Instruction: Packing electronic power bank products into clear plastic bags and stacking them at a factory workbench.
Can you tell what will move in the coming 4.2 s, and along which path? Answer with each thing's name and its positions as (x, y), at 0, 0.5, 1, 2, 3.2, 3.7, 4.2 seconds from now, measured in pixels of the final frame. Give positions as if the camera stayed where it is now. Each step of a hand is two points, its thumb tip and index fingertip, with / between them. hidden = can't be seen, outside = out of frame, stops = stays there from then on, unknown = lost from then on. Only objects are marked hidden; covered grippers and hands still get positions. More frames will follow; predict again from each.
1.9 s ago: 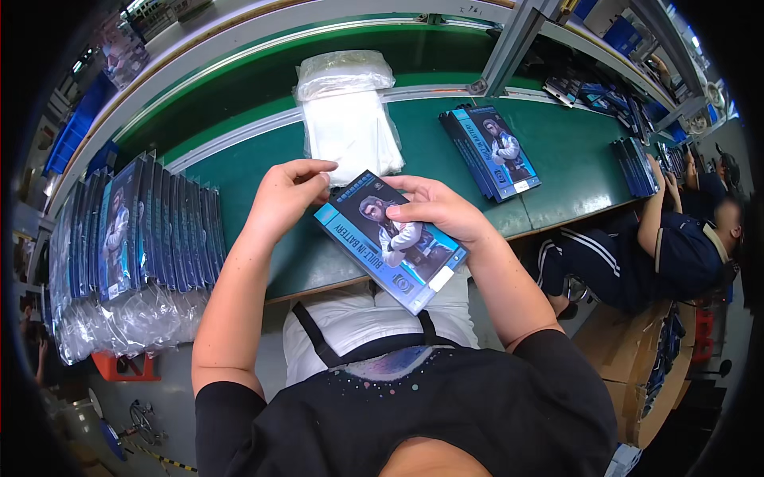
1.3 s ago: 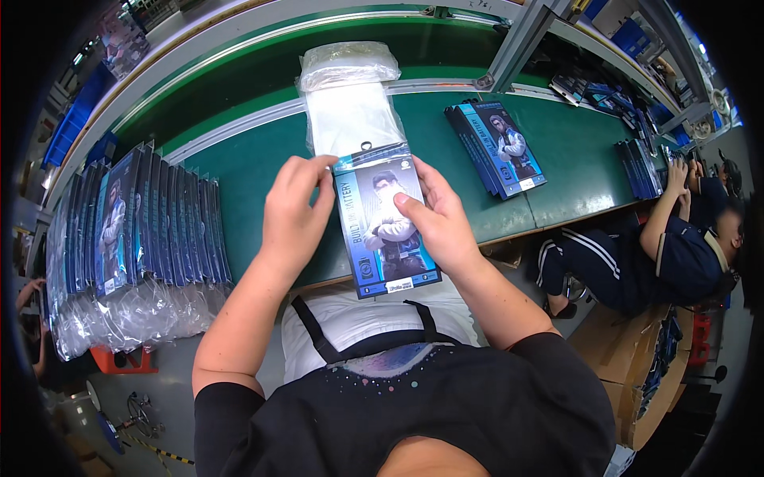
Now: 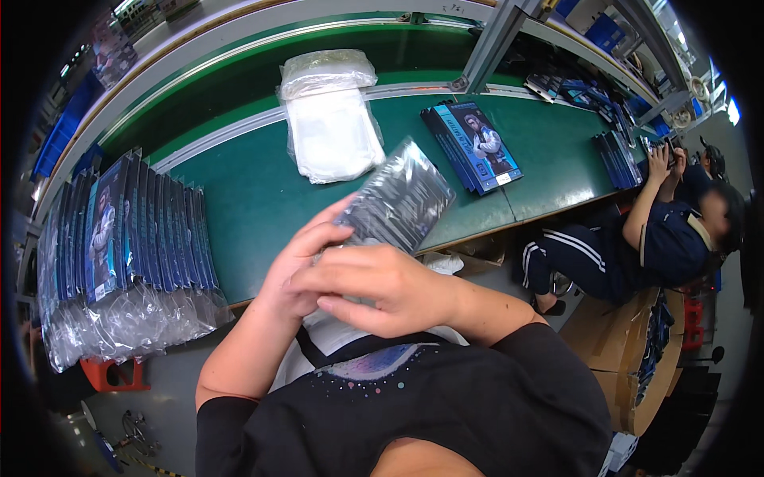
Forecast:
blue battery box: (388, 209) (306, 222) (105, 212) (98, 225) stops
blue battery box: (482, 144) (482, 144) (482, 144) (458, 180) (366, 197) (319, 190) (384, 240)
clear plastic bag: (388, 209) (298, 234) (104, 227) (98, 236) stops
clear plastic bag: hidden hidden hidden (329, 139) (336, 138) (307, 176) (387, 252)
left hand: (340, 219)/(356, 197) (247, 281)/(258, 206) (120, 254)/(101, 217) (316, 176)/(327, 162) (314, 176)/(315, 155) (289, 152)/(308, 147) (333, 193)/(376, 201)
right hand: (331, 304)/(306, 294) (389, 155)/(380, 161) (448, 137)/(436, 138) (468, 145)/(426, 153) (374, 168)/(382, 168) (360, 244)/(357, 145) (383, 217)/(369, 186)

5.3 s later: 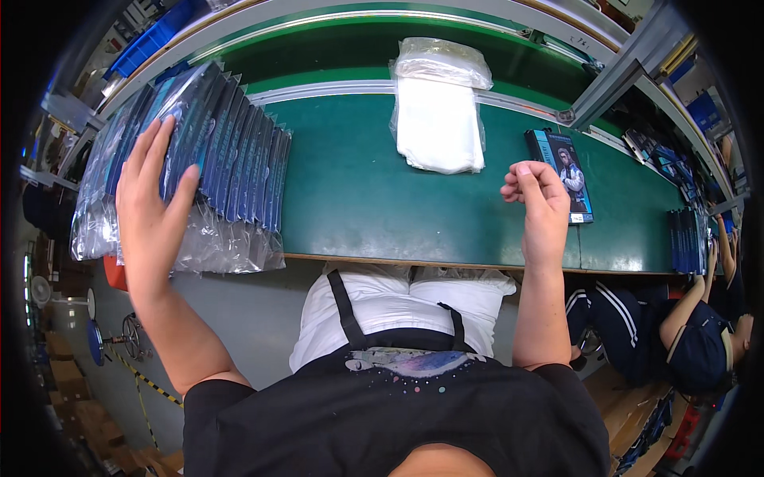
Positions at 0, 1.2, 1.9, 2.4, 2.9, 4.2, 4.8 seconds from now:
blue battery box: (567, 175) (495, 205) (462, 213) (450, 203) (448, 193) (430, 189) (267, 128)
clear plastic bag: hidden (435, 125) (438, 120) (441, 121) (443, 130) (418, 196) (270, 127)
left hand: (171, 161)/(157, 120) (413, 151)/(423, 142) (400, 144)/(409, 136) (395, 148)/(415, 133) (403, 153)/(404, 129) (379, 213)/(409, 178) (212, 241)/(216, 147)
right hand: (521, 165)/(512, 168) (514, 189)/(491, 167) (468, 187)/(468, 161) (456, 181)/(470, 145) (458, 174)/(472, 170) (500, 179)/(504, 150) (507, 165)/(486, 162)

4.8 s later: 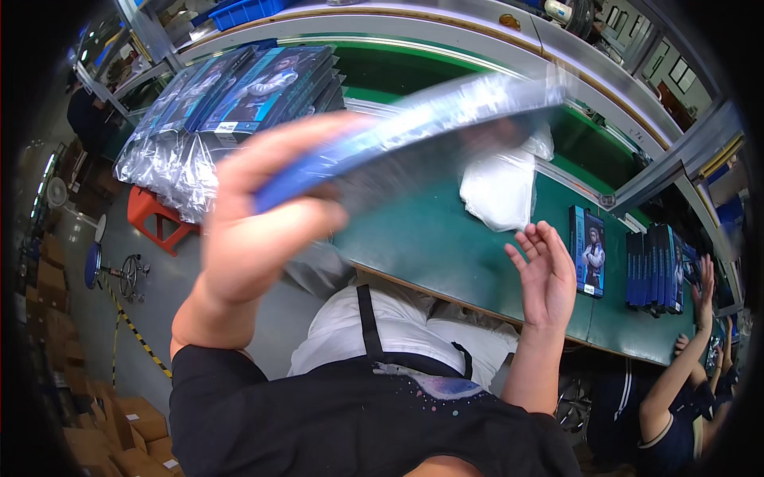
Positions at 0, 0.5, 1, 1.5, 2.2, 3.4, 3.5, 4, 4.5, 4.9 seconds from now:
blue battery box: (406, 143) (248, 92) (248, 92) hidden hidden hidden hidden hidden hidden hidden
blue battery box: (590, 252) (590, 252) (590, 252) (590, 252) (565, 242) (497, 276) (496, 270) (496, 252) (549, 198) (534, 268)
stack of bagged blue boxes: (233, 119) (233, 119) (252, 145) (265, 134) stops
clear plastic bag: (406, 143) (241, 105) (241, 105) hidden hidden hidden hidden hidden hidden hidden
clear plastic bag: hidden hidden hidden hidden hidden (509, 180) (510, 180) (515, 195) (549, 217) (538, 271)
left hand: (317, 216)/(355, 138) (294, 98)/(275, 48) (391, 193)/(376, 161) (347, 177)/(345, 150) (446, 220)/(466, 196) (461, 195)/(471, 192) (460, 199)/(473, 195) (471, 203)/(475, 191) (510, 239)/(521, 245) (468, 225)/(485, 245)
right hand: (553, 234)/(536, 226) (559, 245)/(545, 242) (556, 252)/(544, 248) (593, 256)/(582, 253) (548, 242)/(587, 237) (514, 257)/(514, 228) (513, 254)/(520, 225) (509, 250)/(513, 260) (524, 268)/(572, 215) (467, 284)/(483, 247)

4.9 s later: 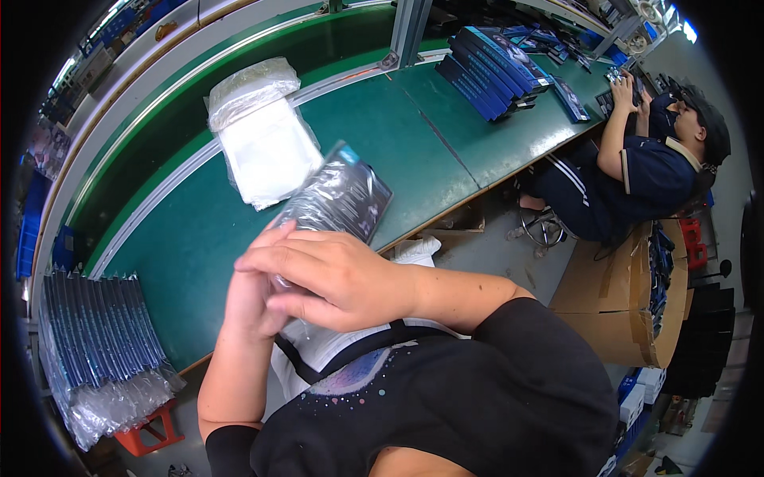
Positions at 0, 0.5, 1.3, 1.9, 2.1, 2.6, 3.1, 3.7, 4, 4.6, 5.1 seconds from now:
blue battery box: (332, 212) (164, 294) (164, 304) stops
blue battery box: (513, 60) (513, 60) (481, 80) (406, 77) (406, 77) (399, 148) (326, 237) (321, 241) (325, 249) (299, 271) (250, 176)
stack of blue battery boxes: (492, 74) (492, 74) (465, 102) (398, 114) stops
clear plastic bag: (328, 217) (167, 303) (168, 314) stops
clear plastic bag: hidden hidden hidden (270, 151) (270, 151) (268, 156) (267, 151) (263, 160) (260, 166) (240, 196) (269, 195)
left hand: (255, 235)/(283, 233) (181, 316)/(158, 297) (211, 270)/(194, 245) (264, 202)/(271, 184) (261, 197)/(266, 178) (267, 193)/(266, 188) (251, 199)/(253, 195) (254, 219)/(260, 199) (254, 230)/(260, 210) (249, 220)/(267, 210) (286, 278)/(325, 251)
right hand: (287, 292)/(261, 255) (486, 127)/(543, 125) (459, 160)/(508, 132) (481, 116)/(495, 117) (396, 88)/(436, 40) (423, 109)/(350, 136) (317, 202)/(300, 190) (318, 208)/(319, 184) (320, 213)/(321, 202) (305, 239)/(318, 239) (340, 204)/(324, 157)

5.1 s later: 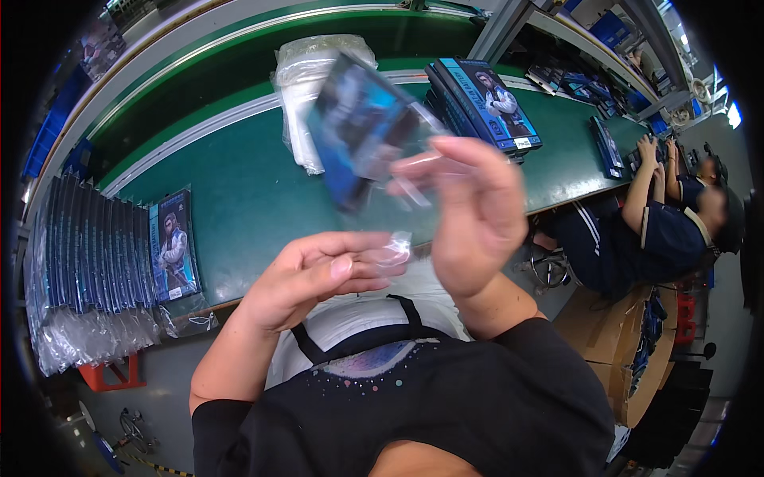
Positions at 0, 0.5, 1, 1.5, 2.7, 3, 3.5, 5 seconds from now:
blue battery box: (364, 129) (336, 208) (168, 238) (164, 231) stops
blue battery box: (492, 104) (492, 104) (492, 104) (491, 70) (373, 205) (364, 215) (369, 227) (334, 214)
clear plastic bag: (372, 155) (328, 225) (168, 249) stops
clear plastic bag: hidden hidden hidden (331, 122) (329, 115) (330, 121) (336, 137) (323, 226)
left hand: (343, 247)/(379, 231) (276, 261)/(290, 208) (188, 266)/(172, 236) (312, 173)/(326, 159) (303, 164)/(312, 152) (298, 178)/(309, 159) (304, 200)/(315, 184) (286, 254)/(307, 204)
right hand: (427, 188)/(432, 139) (323, 265)/(308, 239) (460, 112)/(455, 103) (464, 79)/(516, 49) (375, 172)/(371, 149) (368, 184)/(373, 161) (368, 192)/(373, 175) (393, 170)/(390, 153)

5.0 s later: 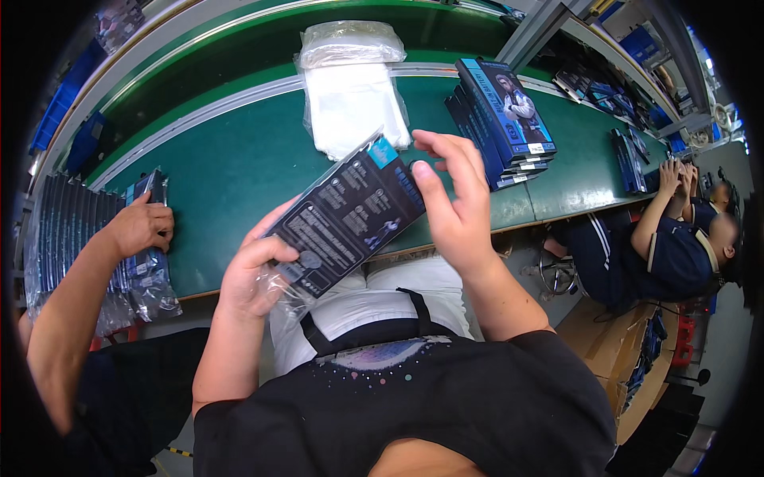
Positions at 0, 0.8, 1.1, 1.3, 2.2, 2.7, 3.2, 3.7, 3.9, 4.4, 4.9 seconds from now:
blue battery box: (344, 217) (206, 199) stops
blue battery box: (512, 106) (500, 94) (520, 102) (468, 154) (401, 200) (392, 182) (343, 175) (437, 202) (407, 197) (362, 202) (183, 194)
clear plastic bag: (332, 229) (206, 215) stops
clear plastic bag: hidden hidden (357, 109) (357, 109) (354, 107) (364, 116) (305, 130) (431, 219) (400, 205) (344, 220) (186, 202)
left hand: (290, 256)/(315, 200) (311, 177)/(313, 152) (340, 147)/(356, 135) (343, 146)/(354, 133) (329, 141)/(330, 138) (340, 164)/(346, 141) (302, 129)/(325, 127) (335, 184)/(389, 198) (343, 201)/(373, 189) (285, 208)/(307, 203) (197, 226)/(181, 192)
right hand: (413, 172)/(412, 154) (474, 95)/(518, 77) (532, 81)/(513, 73) (472, 117)/(435, 127) (401, 161)/(387, 138) (407, 150)/(414, 146) (383, 241)/(384, 148) (448, 180)/(438, 152) (337, 261)/(307, 224) (437, 135)/(442, 155) (453, 133)/(432, 128)

